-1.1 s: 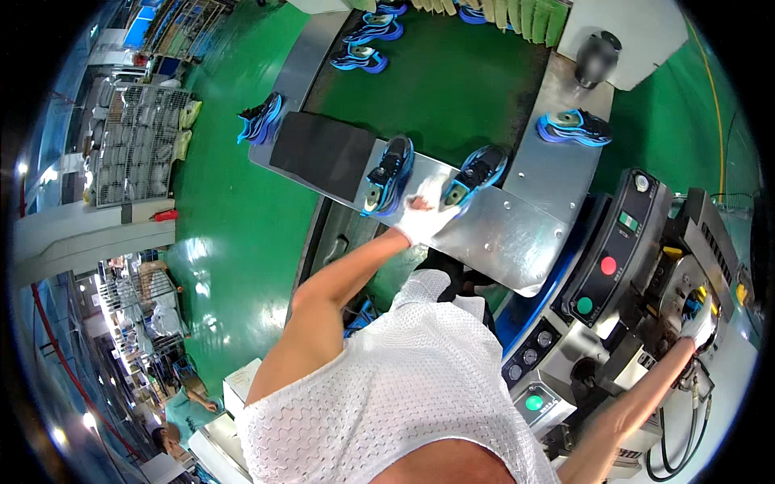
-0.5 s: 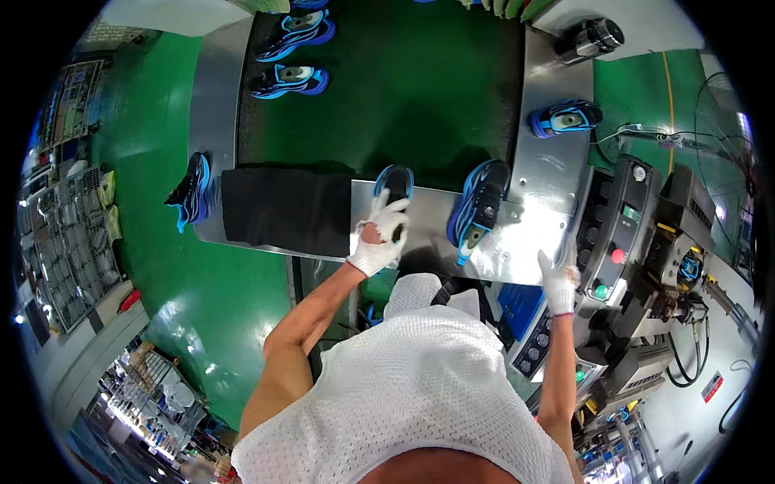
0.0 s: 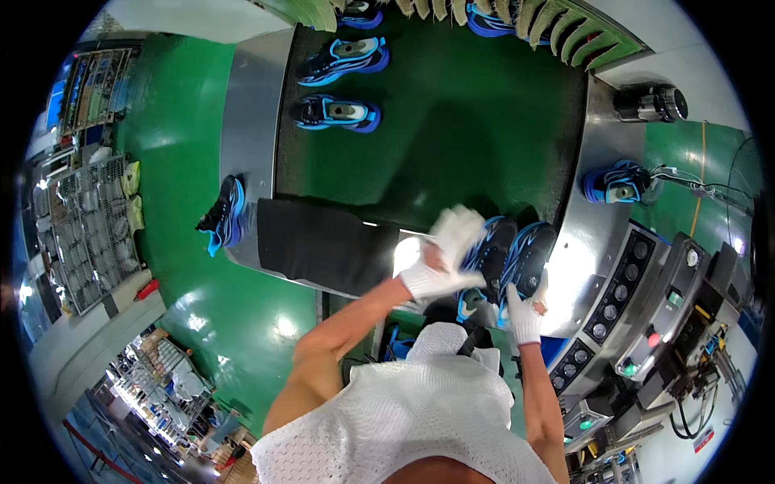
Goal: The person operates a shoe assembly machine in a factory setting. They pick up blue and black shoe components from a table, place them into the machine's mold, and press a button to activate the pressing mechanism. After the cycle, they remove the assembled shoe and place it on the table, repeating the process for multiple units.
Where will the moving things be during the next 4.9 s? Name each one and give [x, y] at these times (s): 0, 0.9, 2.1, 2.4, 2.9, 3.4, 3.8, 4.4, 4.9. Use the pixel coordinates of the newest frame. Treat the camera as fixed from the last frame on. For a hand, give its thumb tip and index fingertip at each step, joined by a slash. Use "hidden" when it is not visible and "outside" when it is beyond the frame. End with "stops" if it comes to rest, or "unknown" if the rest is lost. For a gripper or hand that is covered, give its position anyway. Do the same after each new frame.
blue and black sneaker: [526, 264] hidden [510, 262] [510, 262] [510, 262] [510, 262] [510, 262] [538, 242] [532, 403]
blue and black sneaker: [335, 114] [567, 305] [534, 458] [519, 444] [609, 453] [613, 424] [617, 445] stops
blue and black sneaker: hidden hidden [611, 450] [612, 426] [601, 436] [565, 289] [585, 322] [570, 290] [511, 416]
left hand: [481, 278]/[483, 228] [570, 328]/[577, 309] [604, 446]/[619, 429] [609, 423]/[615, 414] [593, 440]/[604, 430] [557, 309]/[542, 278] [559, 333]/[562, 299] [531, 271]/[527, 237] [511, 403]/[534, 392]
right hand: [512, 287]/[546, 269] [521, 343]/[572, 310] [514, 464]/[511, 462] [495, 451]/[499, 455] [607, 452]/[604, 449] [620, 417]/[616, 419] [575, 378]/[599, 378] [540, 290]/[544, 298] [503, 411]/[487, 400]

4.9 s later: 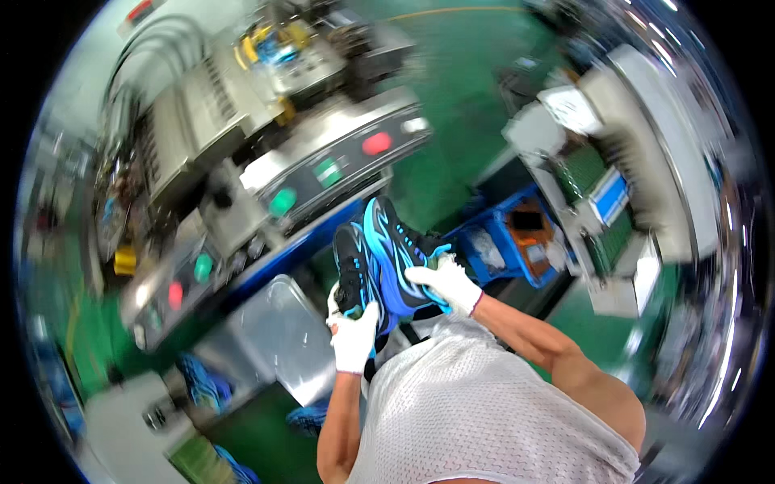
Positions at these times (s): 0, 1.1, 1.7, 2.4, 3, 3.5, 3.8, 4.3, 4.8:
blue and black sneaker: [355, 276] [615, 159] hidden hidden hidden hidden hidden hidden hidden
blue and black sneaker: [397, 257] [642, 215] hidden hidden hidden hidden hidden hidden hidden
blue and black sneaker: outside outside outside outside [219, 310] [279, 154] [253, 143] [129, 190] [164, 146]
blue and black sneaker: [105, 183] [105, 183] [105, 183] [105, 183] [105, 183] [136, 168] [135, 172] [157, 327] [282, 400]
left hand: [376, 305]/[346, 283] [501, 211]/[490, 207] [305, 449]/[301, 452] outside [153, 330]/[116, 324] [147, 178]/[124, 179] [135, 166]/[119, 170] [186, 339]/[169, 349] [313, 386]/[306, 405]
right hand: [400, 277]/[420, 265] [565, 178]/[565, 166] [393, 229]/[387, 215] [310, 348]/[301, 333] [250, 304]/[242, 283] [335, 177]/[325, 151] [293, 153]/[292, 143] [119, 191]/[122, 185] [152, 163]/[153, 149]

